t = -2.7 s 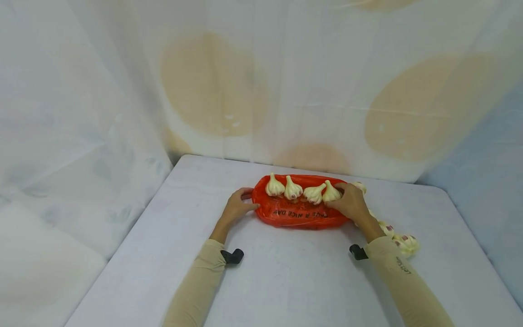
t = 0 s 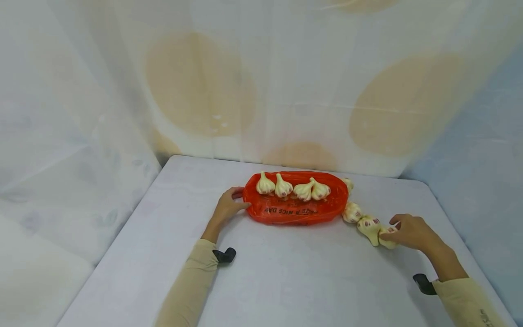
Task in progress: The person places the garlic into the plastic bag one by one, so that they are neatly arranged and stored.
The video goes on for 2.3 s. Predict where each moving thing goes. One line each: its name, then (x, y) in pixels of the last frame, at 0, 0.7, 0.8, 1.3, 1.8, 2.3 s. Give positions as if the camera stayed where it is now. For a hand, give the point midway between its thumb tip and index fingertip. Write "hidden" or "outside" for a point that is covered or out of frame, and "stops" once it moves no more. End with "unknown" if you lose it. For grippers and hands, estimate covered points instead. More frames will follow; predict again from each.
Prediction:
white garlic bulb: (388, 237) (395, 227) (396, 218) (373, 196) (338, 190) (304, 188)
right hand: (387, 231) (394, 227) (394, 222) (372, 199) (338, 190) (303, 189)

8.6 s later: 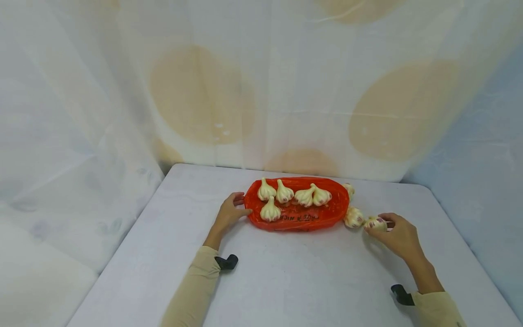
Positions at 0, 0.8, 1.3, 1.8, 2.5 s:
white garlic bulb with purple marks: (375, 225) (368, 211) (351, 200) (328, 198) (303, 202)
right hand: (373, 223) (365, 207) (349, 199) (328, 198) (303, 202)

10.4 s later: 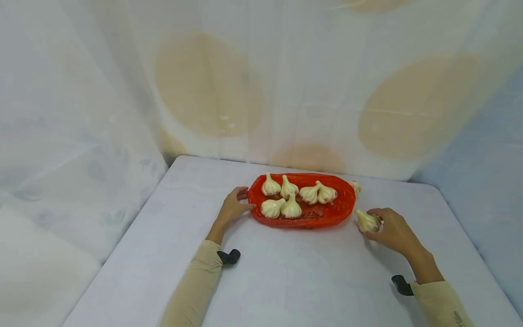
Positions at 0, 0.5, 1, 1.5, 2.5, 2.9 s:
white garlic bulb: (367, 222) (369, 222) (369, 221) (366, 207) (327, 196) hidden
right hand: (367, 224) (369, 224) (368, 222) (365, 207) (327, 197) unknown

